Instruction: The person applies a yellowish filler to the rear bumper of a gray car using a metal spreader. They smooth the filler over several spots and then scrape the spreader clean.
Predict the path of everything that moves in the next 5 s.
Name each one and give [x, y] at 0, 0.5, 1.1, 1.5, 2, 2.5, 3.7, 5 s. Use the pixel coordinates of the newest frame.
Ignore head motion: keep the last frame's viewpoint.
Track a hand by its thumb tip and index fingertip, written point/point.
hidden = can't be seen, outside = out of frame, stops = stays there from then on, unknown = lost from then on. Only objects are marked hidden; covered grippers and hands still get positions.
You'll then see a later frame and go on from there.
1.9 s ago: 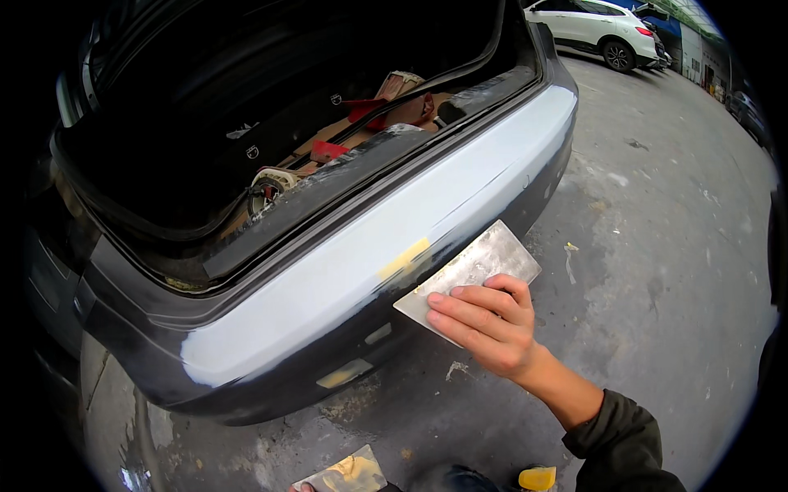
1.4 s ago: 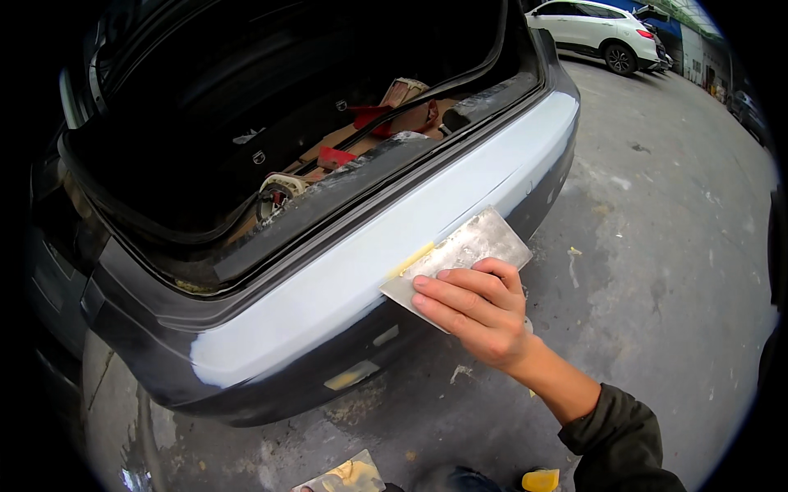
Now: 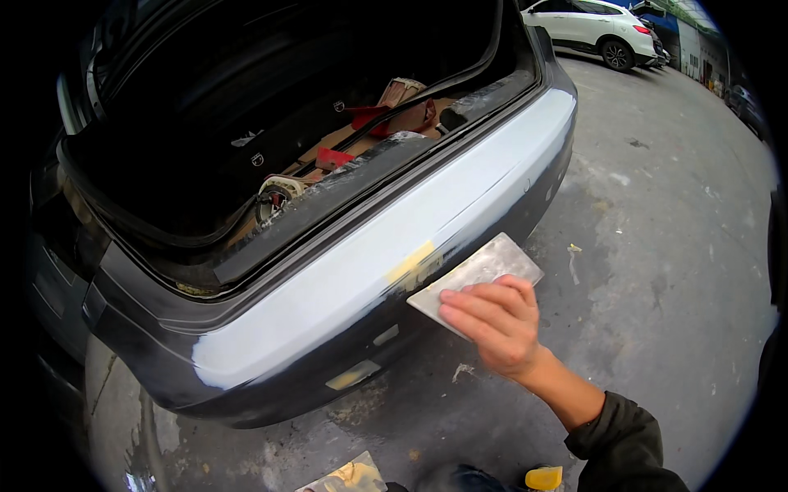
metal spreader with yellow filler traces: [478, 280] [449, 366] [415, 466] [439, 447] [424, 469] [442, 440] [435, 430] [380, 360]
metal spreader with yellow filler traces: [346, 477] [348, 487] [387, 484] [383, 480] [386, 473] [418, 481] [358, 467] outside
left hand: outside/[314, 488] outside [343, 478]/[350, 480] [349, 486]/[356, 486] [376, 488]/[378, 482] [392, 483]/[394, 481] [320, 477]/[330, 475] outside
right hand: [469, 315]/[454, 301] [452, 326]/[439, 322] [436, 467]/[421, 460] [440, 435]/[439, 436] [425, 455]/[426, 456] [461, 439]/[452, 429] [441, 452]/[423, 449] [363, 387]/[353, 379]

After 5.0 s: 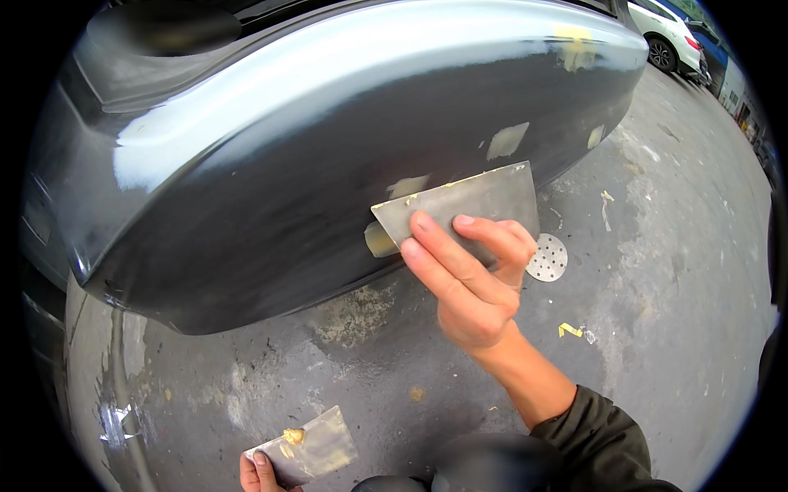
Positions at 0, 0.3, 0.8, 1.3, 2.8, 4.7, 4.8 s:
metal spreader with yellow filler traces: [465, 214] [464, 215] [466, 220] [453, 393] [453, 375] hidden hidden
metal spreader with yellow filler traces: [305, 448] [306, 447] [302, 448] [385, 455] [409, 438] [401, 388] [399, 389]
left hand: [257, 456]/[268, 447] [256, 457]/[269, 447] [253, 457]/[265, 449] [324, 451]/[332, 451] [397, 442]/[398, 442] [399, 410]/[390, 401] [395, 410]/[386, 401]
right hand: [422, 263]/[411, 243] [413, 263]/[404, 239] [425, 277]/[416, 255] [466, 407]/[444, 395] [475, 344]/[466, 330] [445, 329]/[434, 318] [447, 327]/[438, 316]

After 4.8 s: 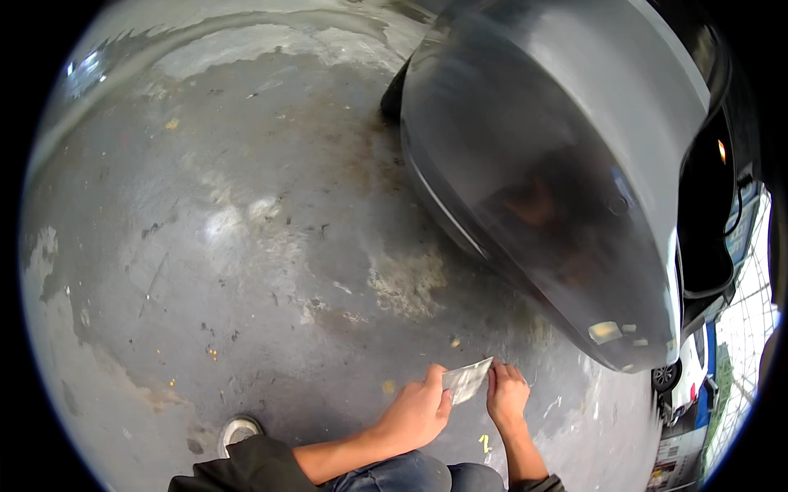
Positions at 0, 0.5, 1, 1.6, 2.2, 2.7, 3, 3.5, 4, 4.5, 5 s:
metal spreader with yellow filler traces: hidden [492, 386] [469, 384] [440, 378] [421, 377] [351, 336] [349, 329] [329, 327] [369, 337] [440, 361] [475, 373]
metal spreader with yellow filler traces: [465, 381] [410, 344] [385, 371] [422, 419] [418, 419] [351, 394] [342, 392] [327, 390] [360, 404] [410, 399] [451, 405]
left hand: [444, 391]/[435, 379] [374, 340]/[388, 339] [347, 357]/[362, 361] [390, 390]/[400, 395] [389, 385]/[401, 392] [317, 366]/[332, 366] [310, 363]/[324, 361] [291, 357]/[307, 356] [321, 359]/[332, 367] [412, 358]/[408, 367] [478, 369]/[468, 372]
right hand: [492, 371]/[492, 360] [499, 371]/[501, 373] [480, 371]/[487, 383] [467, 382]/[457, 384] [444, 376]/[437, 384] [459, 187]/[483, 177] [460, 160]/[491, 142] [440, 177]/[475, 151] [436, 353]/[437, 358] [467, 476]/[463, 477] outside

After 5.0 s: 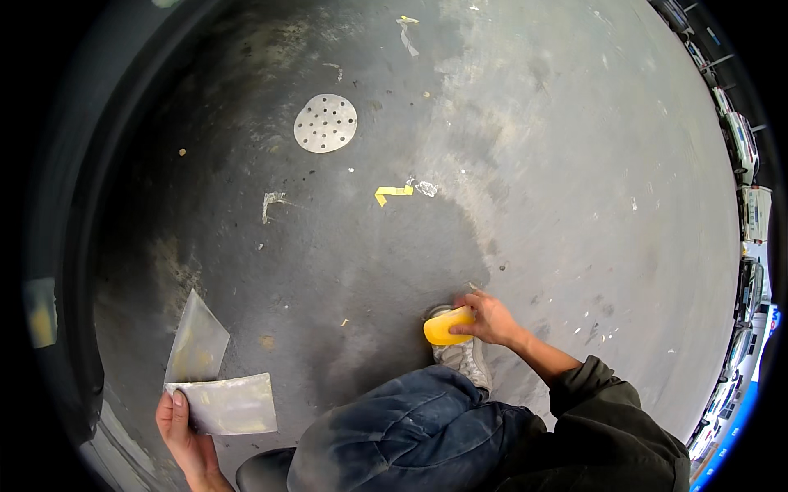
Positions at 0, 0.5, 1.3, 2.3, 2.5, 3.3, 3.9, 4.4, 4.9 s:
metal spreader with yellow filler traces: [196, 343] [216, 327] [191, 341] [186, 333] [191, 334] [198, 349] hidden hidden hidden
metal spreader with yellow filler traces: [224, 406] [252, 386] [240, 378] [229, 373] [237, 374] [239, 399] hidden hidden hidden
yellow plastic spreader: [448, 326] [428, 312] [363, 273] [410, 349] [352, 388] [488, 346] [643, 444] [738, 366] [766, 188]
left hand: [173, 393]/[185, 385] [196, 382]/[204, 372] [194, 380]/[211, 379] [186, 375]/[199, 362] [194, 377]/[205, 365] [195, 386]/[211, 388] unknown
right hand: [453, 329]/[459, 306] [442, 302]/[436, 295] [360, 255]/[351, 247] [403, 379]/[400, 357] [361, 408]/[366, 390] [471, 342]/[474, 345] [657, 443]/[657, 434] [757, 351]/[747, 363] unknown

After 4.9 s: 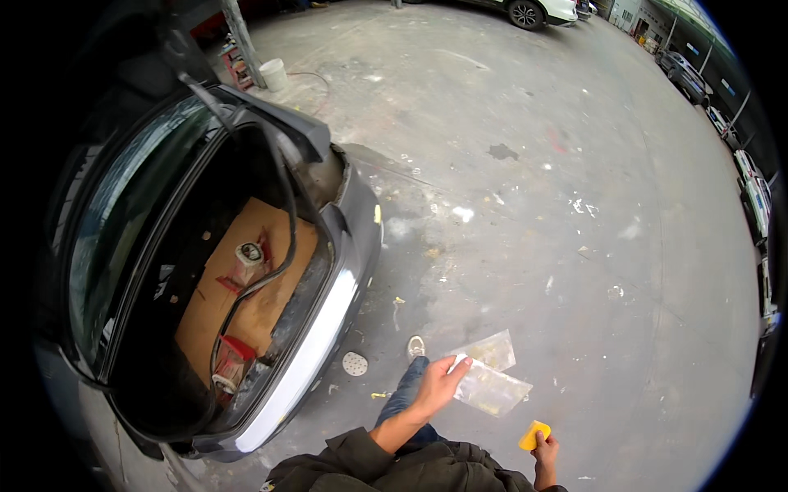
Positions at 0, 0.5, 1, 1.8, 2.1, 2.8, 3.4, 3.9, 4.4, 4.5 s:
metal spreader with yellow filler traces: [484, 353] [516, 216] [504, 110] [413, 33] [390, 27] [338, 22] [358, 36] [413, 55] hidden hidden
metal spreader with yellow filler traces: [490, 389] [523, 244] [517, 120] [421, 37] [398, 29] [346, 22] [366, 32] [418, 50] [435, 70] [433, 69]
yellow plastic spreader: [534, 435] [550, 382] [589, 205] [500, 99] [457, 65] [355, 9] [328, 35] [347, 48] [303, 72] [290, 80]
left hand: [467, 361]/[467, 372] [500, 218]/[502, 233] [491, 114]/[497, 120] [402, 38]/[409, 41] [382, 32]/[389, 34] [334, 25]/[338, 26] [370, 35]/[370, 36] [433, 50]/[431, 53] [450, 66]/[447, 72] [449, 66]/[446, 71]
right hand: [540, 431]/[536, 436] [552, 380]/[548, 387] [590, 201]/[591, 210] [500, 99]/[502, 103] [474, 91]/[476, 93] [359, 11]/[357, 14] [332, 40]/[329, 42] [341, 58]/[345, 60] [299, 89]/[304, 91] [286, 98]/[292, 100]

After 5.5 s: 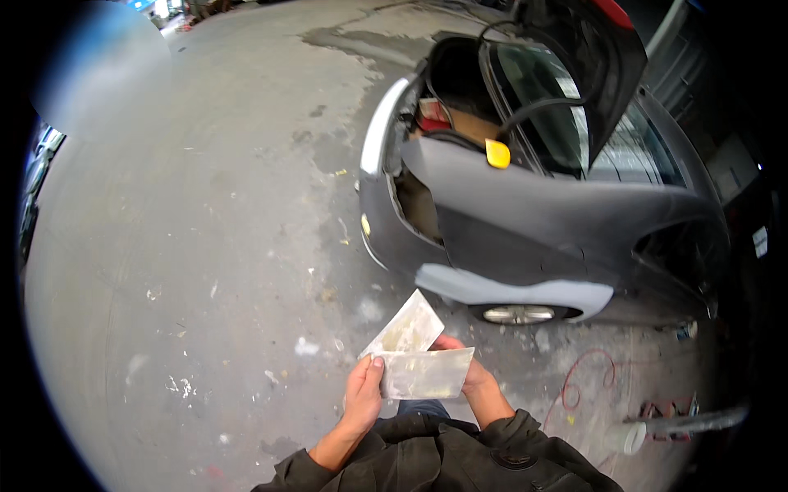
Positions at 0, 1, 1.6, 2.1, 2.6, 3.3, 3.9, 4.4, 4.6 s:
metal spreader with yellow filler traces: [405, 328] outside outside outside hidden hidden hidden hidden hidden
metal spreader with yellow filler traces: [424, 374] outside outside outside hidden hidden hidden hidden hidden
left hand: [378, 360]/[394, 361] outside outside outside unknown
right hand: [432, 355]/[414, 340] outside outside outside unknown

